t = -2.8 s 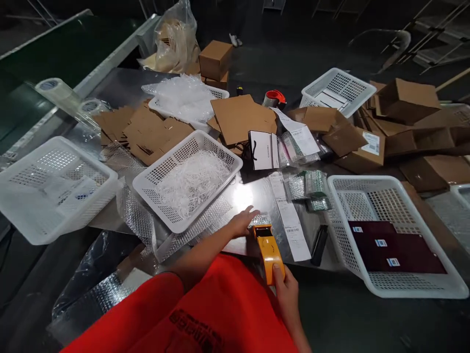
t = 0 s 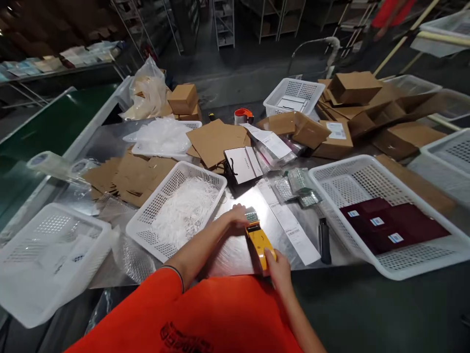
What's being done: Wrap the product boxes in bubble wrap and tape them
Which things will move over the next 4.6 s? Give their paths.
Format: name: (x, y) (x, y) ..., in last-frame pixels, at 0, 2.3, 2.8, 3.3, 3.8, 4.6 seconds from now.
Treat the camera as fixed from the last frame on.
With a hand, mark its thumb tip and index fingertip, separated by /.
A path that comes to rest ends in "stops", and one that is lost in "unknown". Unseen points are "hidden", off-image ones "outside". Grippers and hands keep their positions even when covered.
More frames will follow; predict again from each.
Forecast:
yellow tape dispenser: hidden (452, 213) (458, 219) (463, 225) (468, 231) (468, 231)
bubble-wrapped pale green box: (250, 215) (328, 240) (324, 216) (360, 238) (349, 260) (300, 222)
left hand: (249, 226)/(247, 215) (314, 223)/(325, 230) (319, 210)/(324, 208) (362, 231)/(350, 221) (358, 250)/(342, 234) (308, 215)/(293, 213)

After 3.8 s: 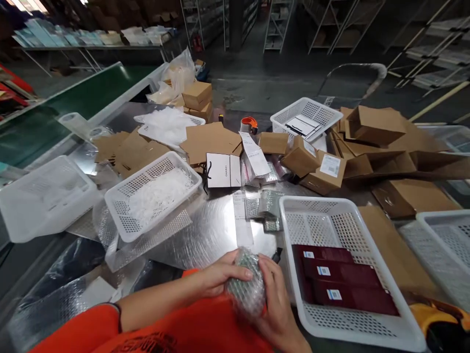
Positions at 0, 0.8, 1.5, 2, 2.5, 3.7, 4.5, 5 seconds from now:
bubble-wrapped pale green box: (246, 282) (245, 237) (251, 204) (261, 213) (311, 220) (304, 219) stops
bubble-wrapped green box: (269, 203) (269, 203) (271, 203) (329, 224) (331, 221) (343, 222) stops
bubble-wrapped green box: hidden hidden hidden (274, 198) (274, 198) (275, 200) (311, 214) (336, 218)
left hand: (252, 276)/(255, 259) (251, 233)/(244, 228) (251, 198)/(252, 200) (266, 208)/(260, 208) (317, 229)/(306, 212) (273, 209)/(271, 197) (306, 226)/(306, 204) (260, 207)/(246, 199)
right hand: (248, 294)/(261, 261) (261, 246)/(276, 209) (269, 213)/(269, 192) (324, 228)/(338, 217) (325, 221)/(338, 217) (309, 220)/(311, 213) (309, 213)/(308, 204) (344, 206)/(340, 214)

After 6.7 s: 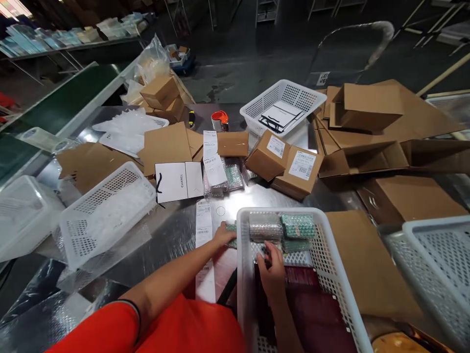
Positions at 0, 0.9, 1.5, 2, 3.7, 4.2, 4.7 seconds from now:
bubble-wrapped green box: hidden (292, 271) (308, 252) (307, 251) hidden hidden hidden
right hand: (260, 252)/(262, 242) (296, 270)/(291, 266) (303, 249)/(327, 252) (297, 250)/(326, 249) unknown

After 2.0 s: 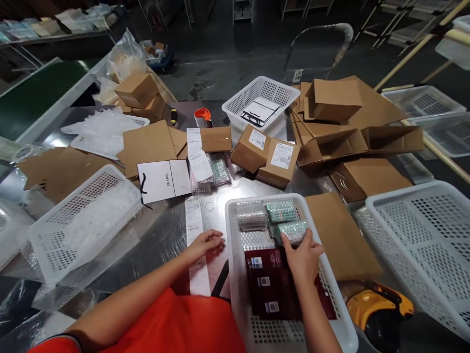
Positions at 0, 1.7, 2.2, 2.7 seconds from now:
left hand: (225, 239)/(223, 236) (145, 281)/(150, 277) (129, 264)/(123, 248) (150, 275)/(161, 255)

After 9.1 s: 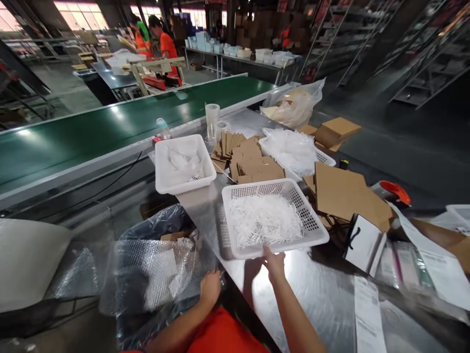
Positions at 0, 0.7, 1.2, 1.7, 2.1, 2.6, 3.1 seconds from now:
white basket of shredded paper: (272, 217) (257, 191) (253, 185) stops
long bubble wrap sheet: (158, 273) (136, 247) (183, 283) (240, 315) outside stops
left hand: (224, 277)/(226, 272) (101, 262)/(107, 252) (262, 299)/(267, 286) (332, 326)/(338, 314) outside/(337, 327) (301, 337)/(302, 306) (296, 326)/(290, 292)
right hand: (266, 243)/(273, 247) (266, 225)/(276, 223) (272, 231)/(272, 233) outside outside outside outside

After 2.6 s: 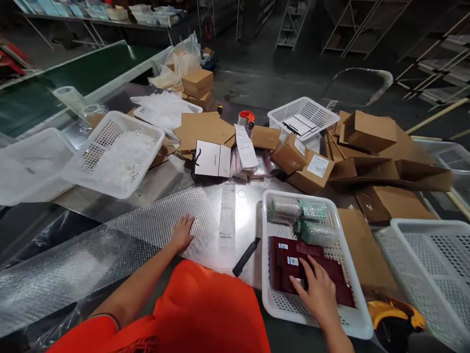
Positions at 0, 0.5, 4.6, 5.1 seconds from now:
maroon product box: (323, 288) (319, 289) (257, 242) (232, 233)
left hand: (190, 235)/(193, 219) (186, 231)/(183, 216) (176, 233)/(167, 209) (176, 233)/(168, 209)
right hand: (295, 273)/(298, 259) (295, 266)/(299, 253) (265, 227)/(260, 223) unknown

